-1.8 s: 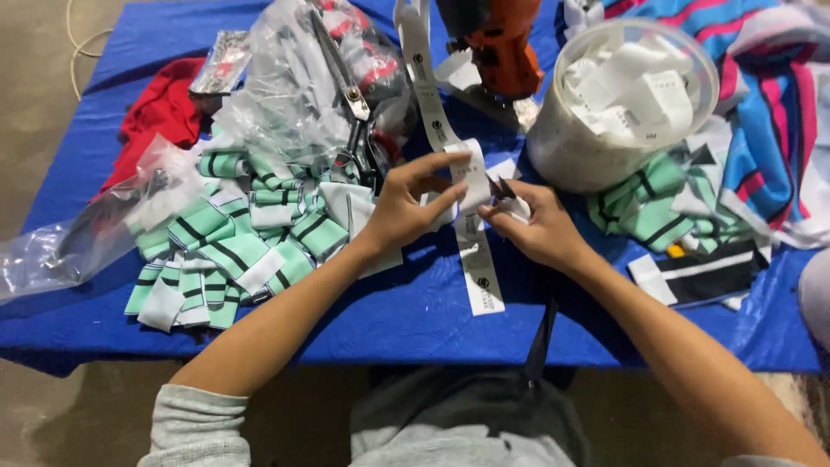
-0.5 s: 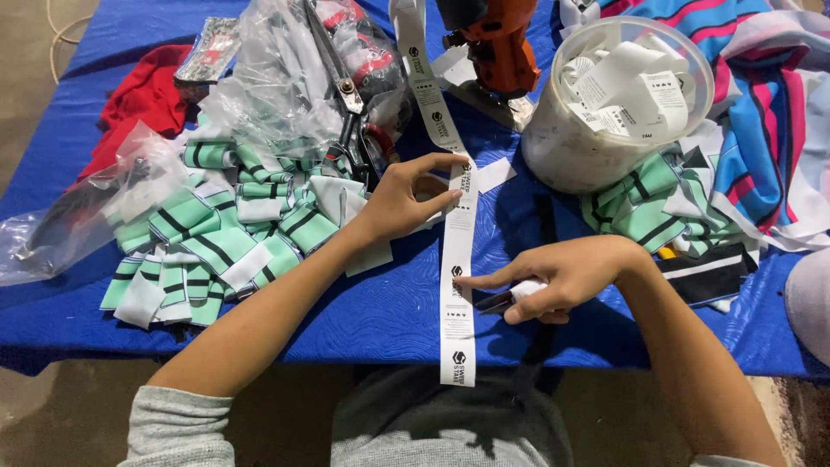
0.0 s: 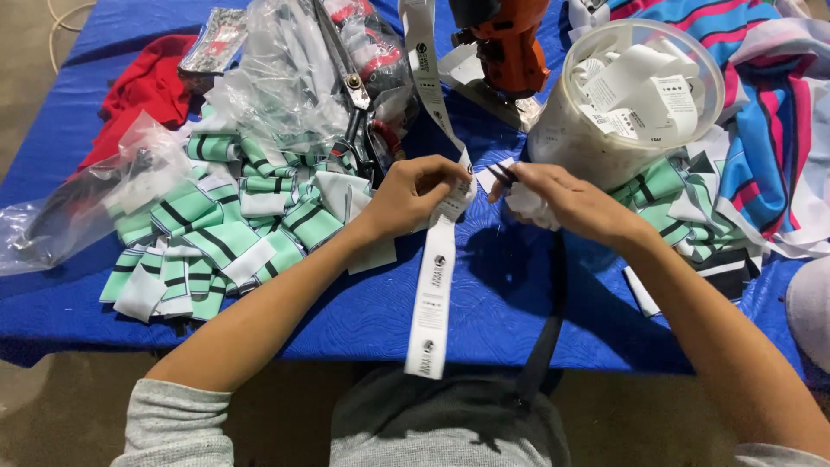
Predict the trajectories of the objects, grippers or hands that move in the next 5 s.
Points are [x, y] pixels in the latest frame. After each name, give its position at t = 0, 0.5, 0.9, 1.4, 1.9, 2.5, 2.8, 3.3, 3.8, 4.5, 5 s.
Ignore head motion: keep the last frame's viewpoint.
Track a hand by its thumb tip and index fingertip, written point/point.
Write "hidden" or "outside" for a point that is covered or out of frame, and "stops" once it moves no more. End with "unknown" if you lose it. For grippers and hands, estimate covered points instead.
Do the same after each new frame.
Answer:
long white printed label ribbon: [459, 175] [461, 168] [469, 167] [476, 164] stops
thread snips with white-wrapped handle: [520, 195] [515, 201] [516, 208] [511, 212] stops
left hand: [452, 183]/[468, 174] [464, 190]/[475, 168] [470, 200]/[482, 169] [476, 211]/[490, 177] stops
right hand: [503, 182]/[477, 204] [504, 185]/[480, 184] [504, 199]/[485, 191] [495, 202]/[477, 202] [494, 202]/[479, 209] [495, 203]/[479, 211] [494, 202]/[483, 218] [493, 202]/[487, 223] [493, 202]/[481, 218] [493, 201]/[493, 227] [494, 200]/[484, 220]

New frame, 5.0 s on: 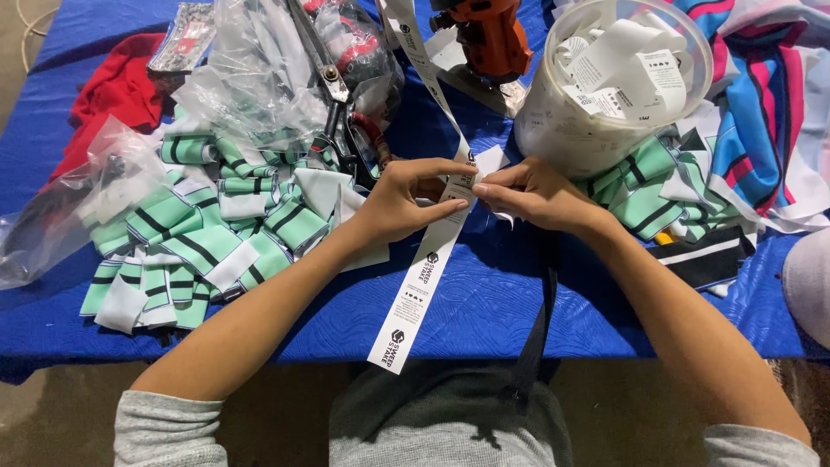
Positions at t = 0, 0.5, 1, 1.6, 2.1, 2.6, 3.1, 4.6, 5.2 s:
long white printed label ribbon: [462, 153] [463, 153] [462, 153] [463, 151] [463, 150] [462, 150] [463, 148] [420, 104] [420, 104]
short white printed label piece: hidden hidden hidden hidden hidden hidden hidden [471, 179] [455, 199]
thread snips with white-wrapped handle: [497, 202] [496, 202] [495, 203] [495, 202] [493, 202] [492, 201] [494, 200] [514, 188] [514, 188]
left hand: [465, 205]/[478, 169] [466, 205]/[478, 166] [466, 206]/[479, 166] [464, 205]/[477, 166] [463, 204]/[476, 169] [463, 205]/[476, 167] [464, 205]/[477, 164] [469, 202]/[470, 144] [467, 190]/[463, 169]
right hand: [479, 190]/[471, 211] [481, 190]/[468, 202] [476, 190]/[476, 214] [473, 189]/[483, 219] [471, 187]/[485, 217] [472, 191]/[470, 212] [475, 188]/[472, 209] [491, 159]/[484, 144] [474, 175]/[469, 166]

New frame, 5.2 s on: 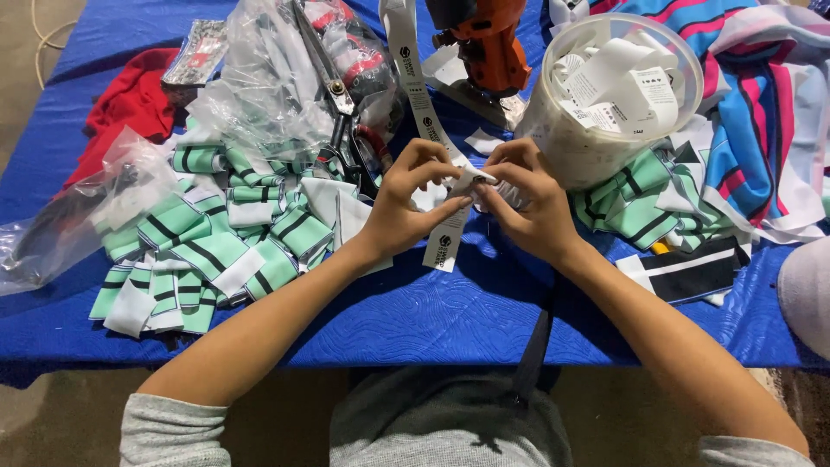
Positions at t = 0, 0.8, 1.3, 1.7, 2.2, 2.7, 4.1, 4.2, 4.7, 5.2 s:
short white printed label piece: [456, 208] [485, 184] [491, 181] [497, 181] [498, 178] [490, 185] [494, 178] [494, 179] [461, 229] [465, 236]
left hand: [468, 199]/[465, 178] [470, 211]/[470, 206] [471, 213]/[467, 207] [472, 209]/[469, 184] [474, 208]/[472, 209] [471, 211]/[464, 207] [468, 208]/[468, 200] [466, 205]/[468, 198] [456, 205]/[466, 197] [469, 217]/[472, 211]
right hand: [475, 184]/[471, 176] [520, 152]/[505, 172] [518, 155]/[511, 167] [531, 152]/[510, 179] [540, 146]/[520, 181] [505, 158]/[505, 168] [537, 145]/[520, 163] [532, 150]/[513, 168] [473, 197]/[472, 177] [477, 200]/[470, 206]

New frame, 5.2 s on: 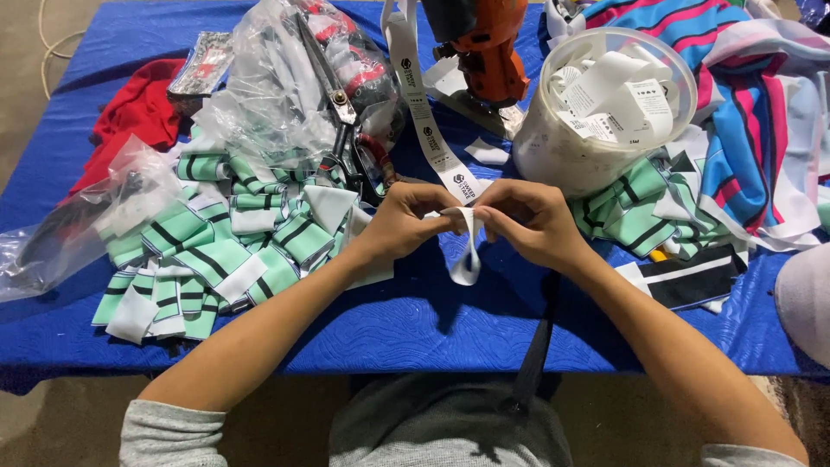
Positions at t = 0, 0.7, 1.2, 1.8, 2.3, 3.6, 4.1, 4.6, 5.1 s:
long white printed label ribbon: [424, 122] [423, 126] [428, 125] [427, 138] [425, 140] [444, 127] [428, 134] [430, 132] [440, 132]
short white printed label piece: [466, 244] [606, 111] [609, 82] [609, 82] [609, 82] hidden hidden hidden hidden
left hand: [469, 225]/[472, 219] [466, 217]/[468, 188] [458, 206]/[462, 195] [491, 287]/[494, 259] [466, 208]/[459, 189] [463, 198]/[438, 147] [458, 195]/[448, 159] [456, 190]/[455, 165] [445, 193]/[458, 168]
right hand: [476, 209]/[470, 214] [617, 101]/[628, 109] [591, 140]/[588, 146] [593, 141]/[586, 113] [533, 180]/[536, 163] [459, 200]/[468, 202] [467, 197]/[475, 202] [468, 213]/[468, 216] [503, 171]/[471, 189]

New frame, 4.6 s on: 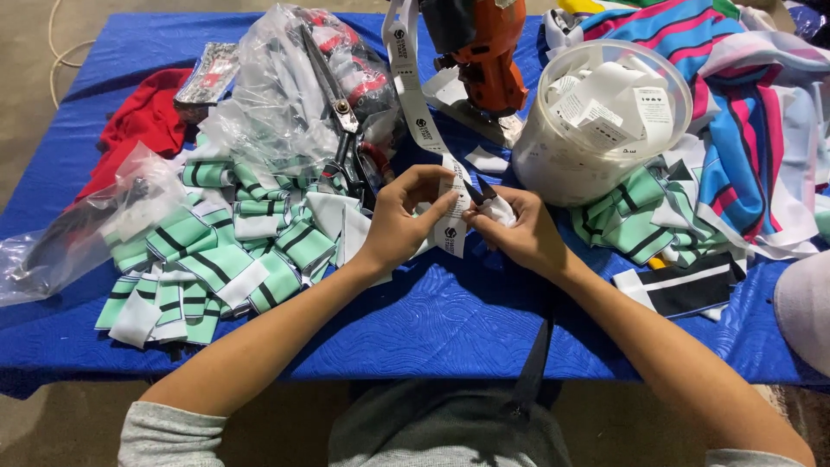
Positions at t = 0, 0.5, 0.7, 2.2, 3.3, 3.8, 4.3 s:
long white printed label ribbon: [431, 140] [441, 140] [426, 140] [449, 142] stops
thread snips with white-wrapped handle: [493, 205] [497, 201] [498, 208] [493, 224] stops
left hand: [457, 197]/[455, 172] [445, 200]/[459, 175] [433, 191]/[450, 170] [467, 226]/[477, 185] stops
right hand: [468, 219]/[468, 222] [503, 178]/[471, 196] [498, 176]/[472, 194] [484, 212]/[480, 231] [481, 213]/[486, 238] [481, 212]/[482, 236] [481, 213]/[479, 234]

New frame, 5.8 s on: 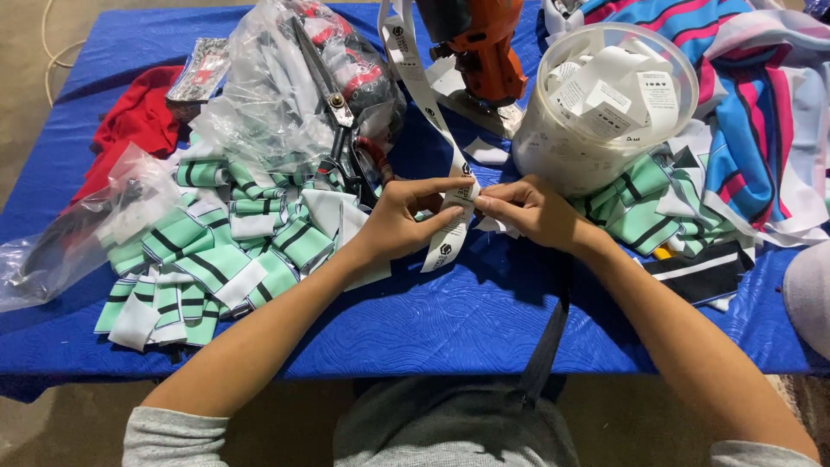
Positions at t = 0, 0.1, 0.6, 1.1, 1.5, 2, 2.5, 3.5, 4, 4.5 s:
long white printed label ribbon: [447, 136] [449, 136] [446, 138] [426, 137] [445, 138] stops
left hand: [459, 215]/[470, 178] [459, 218]/[471, 180] [458, 221]/[469, 185] [451, 201]/[452, 175] [455, 212]/[467, 182] stops
right hand: [479, 203]/[480, 229] [477, 205]/[480, 230] [474, 206]/[472, 229] [474, 195]/[457, 201] stops

